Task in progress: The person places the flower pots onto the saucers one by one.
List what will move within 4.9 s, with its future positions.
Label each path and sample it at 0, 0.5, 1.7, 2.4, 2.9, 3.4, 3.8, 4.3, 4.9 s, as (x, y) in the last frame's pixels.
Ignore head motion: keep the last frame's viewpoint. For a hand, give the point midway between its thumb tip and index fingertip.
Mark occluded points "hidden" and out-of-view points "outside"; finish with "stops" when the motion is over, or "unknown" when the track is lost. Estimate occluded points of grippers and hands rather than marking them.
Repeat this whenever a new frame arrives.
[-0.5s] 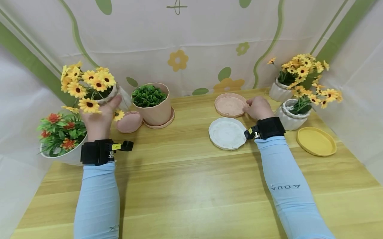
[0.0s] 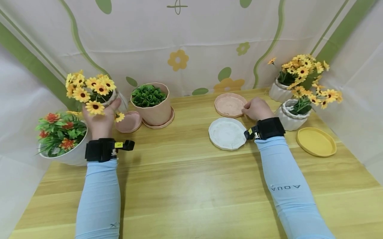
ribbed white pot with dense yellow daisies: hidden (108, 106) (117, 109) (120, 110) (120, 110) (120, 110) (119, 111) stops

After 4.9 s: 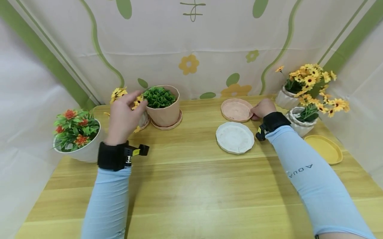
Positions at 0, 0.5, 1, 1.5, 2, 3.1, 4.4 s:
large pink saucer: (237, 110) (237, 110) (234, 109) (219, 105) (202, 113) (198, 116) (210, 118)
left hand: (142, 96) (150, 108) (145, 103) unknown
right hand: (254, 111) (254, 111) (252, 111) (237, 105) (220, 112) (218, 115) (245, 122)

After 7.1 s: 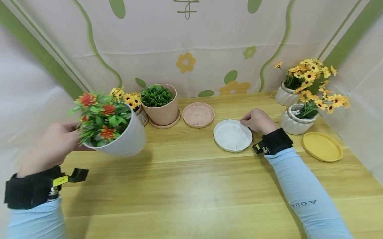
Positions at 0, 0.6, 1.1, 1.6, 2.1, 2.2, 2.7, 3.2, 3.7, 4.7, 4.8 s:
large pink saucer: (198, 115) (198, 115) (198, 115) (198, 115) (198, 115) (198, 115) (196, 121) stops
white pot with red flowers: (113, 127) (184, 110) (201, 98) (201, 98) (201, 99) stops
left hand: (95, 126) (167, 107) (187, 93) (189, 93) (189, 96) (190, 97) (189, 98) (188, 99) stops
right hand: (242, 122) (242, 122) (242, 122) (242, 121) (225, 110) (221, 109) (216, 113) stops

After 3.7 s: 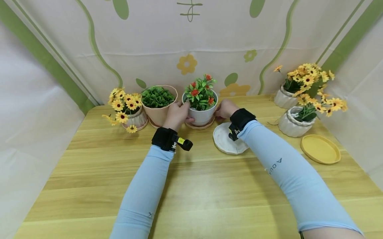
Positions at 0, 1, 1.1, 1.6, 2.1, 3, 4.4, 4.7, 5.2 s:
white saucer: (230, 139) (230, 139) (230, 139) (230, 139) (230, 139) (230, 139) (230, 139) (226, 141) (198, 144)
left hand: (187, 101) (186, 101) (186, 101) (187, 102) (183, 108) (212, 134) (213, 140) (209, 141) (180, 141)
right hand: (215, 115) (216, 116) (216, 116) (220, 113) (230, 111) (263, 113) (317, 123) (314, 123) (324, 120)

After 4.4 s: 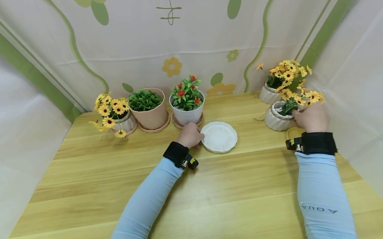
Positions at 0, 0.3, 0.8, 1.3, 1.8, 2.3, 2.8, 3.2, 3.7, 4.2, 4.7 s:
white saucer: (219, 137) (215, 140) (187, 144) (164, 145) (157, 147) (150, 148) (142, 150) (137, 150) stops
left hand: (201, 139) (198, 140) (169, 141) (145, 145) (138, 147) (131, 149) (124, 152) (119, 152) stops
right hand: (298, 116) (296, 116) (303, 113) (267, 106) (199, 132) (168, 144) (158, 145) (153, 146) (152, 146) (153, 145) (184, 122)

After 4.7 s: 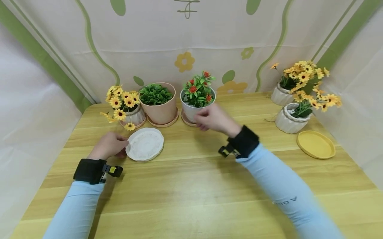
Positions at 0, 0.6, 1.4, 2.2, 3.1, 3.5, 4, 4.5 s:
ribbed white pot with leaning yellow daisies: (297, 113) (297, 113) (297, 113) (298, 113) (299, 104) (289, 100) (253, 113) (214, 128)
right hand: (195, 119) (293, 110) (311, 111) (297, 109) (301, 97) (289, 98) (251, 115) (211, 129)

